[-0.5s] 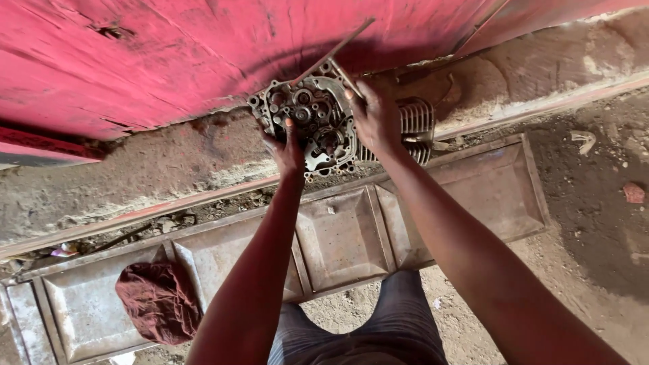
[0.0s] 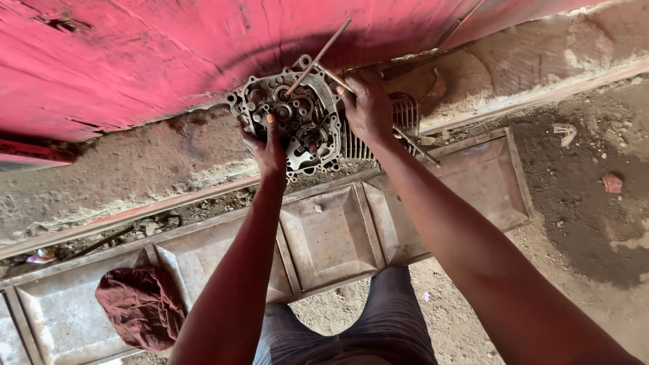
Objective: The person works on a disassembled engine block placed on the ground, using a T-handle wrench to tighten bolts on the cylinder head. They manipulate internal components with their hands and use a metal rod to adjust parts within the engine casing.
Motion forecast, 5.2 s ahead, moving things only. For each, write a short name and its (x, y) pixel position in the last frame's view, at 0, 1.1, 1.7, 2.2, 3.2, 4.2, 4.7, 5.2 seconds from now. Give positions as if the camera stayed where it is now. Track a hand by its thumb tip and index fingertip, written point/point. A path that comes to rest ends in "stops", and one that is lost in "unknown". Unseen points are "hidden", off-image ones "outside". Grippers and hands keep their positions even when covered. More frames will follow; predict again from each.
left hand: (275, 110)/(242, 117) (222, 120)/(247, 119) (222, 111)/(247, 116) (223, 114)/(247, 119) (289, 176)/(277, 160) (294, 186)/(277, 179) (267, 159)/(261, 152) (270, 138)/(241, 125)

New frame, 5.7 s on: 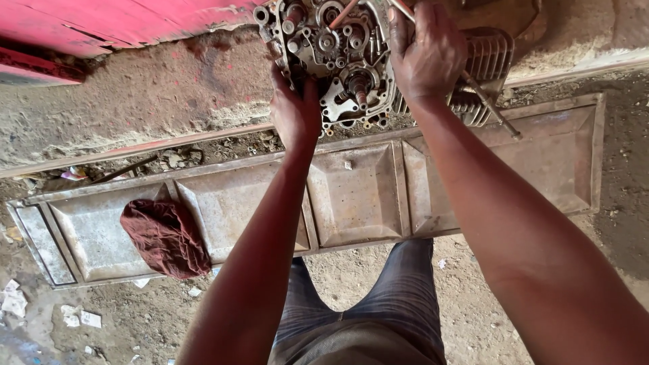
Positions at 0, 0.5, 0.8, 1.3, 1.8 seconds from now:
left hand: (307, 80)/(279, 64) (297, 77)/(277, 63) (294, 74)/(275, 63) (317, 105)/(288, 84) (326, 85)/(282, 71)

